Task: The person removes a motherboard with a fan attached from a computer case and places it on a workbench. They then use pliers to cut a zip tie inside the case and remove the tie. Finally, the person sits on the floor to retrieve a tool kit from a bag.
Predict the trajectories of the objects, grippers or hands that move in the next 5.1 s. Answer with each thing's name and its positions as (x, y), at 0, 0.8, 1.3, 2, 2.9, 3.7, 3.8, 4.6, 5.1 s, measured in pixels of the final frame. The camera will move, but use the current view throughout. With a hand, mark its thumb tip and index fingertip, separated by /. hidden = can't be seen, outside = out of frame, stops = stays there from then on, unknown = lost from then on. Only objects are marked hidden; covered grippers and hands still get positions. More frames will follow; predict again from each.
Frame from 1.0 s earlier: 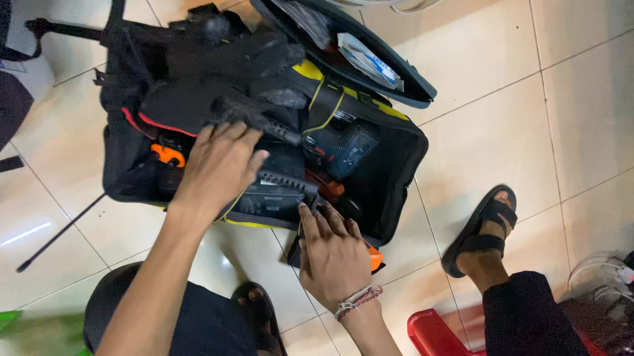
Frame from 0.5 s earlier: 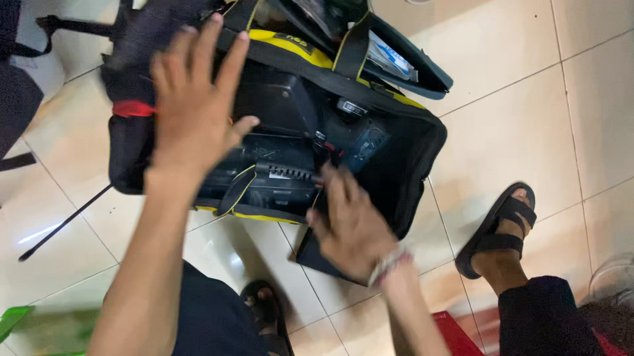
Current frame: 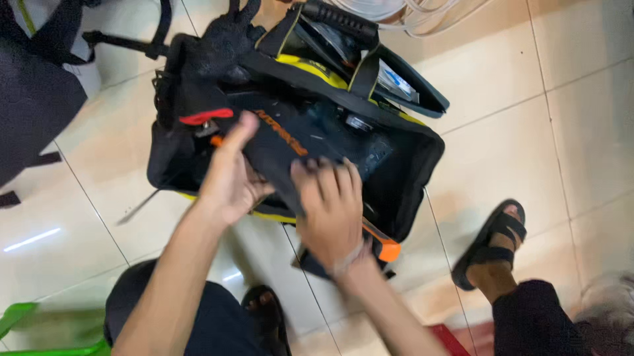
black FIXMAN tool kit case: (282, 148) outside hidden hidden hidden hidden hidden hidden hidden
left hand: (265, 127)/(261, 131) outside/(396, 288) unknown
right hand: (304, 192)/(292, 165) outside/(557, 287) unknown

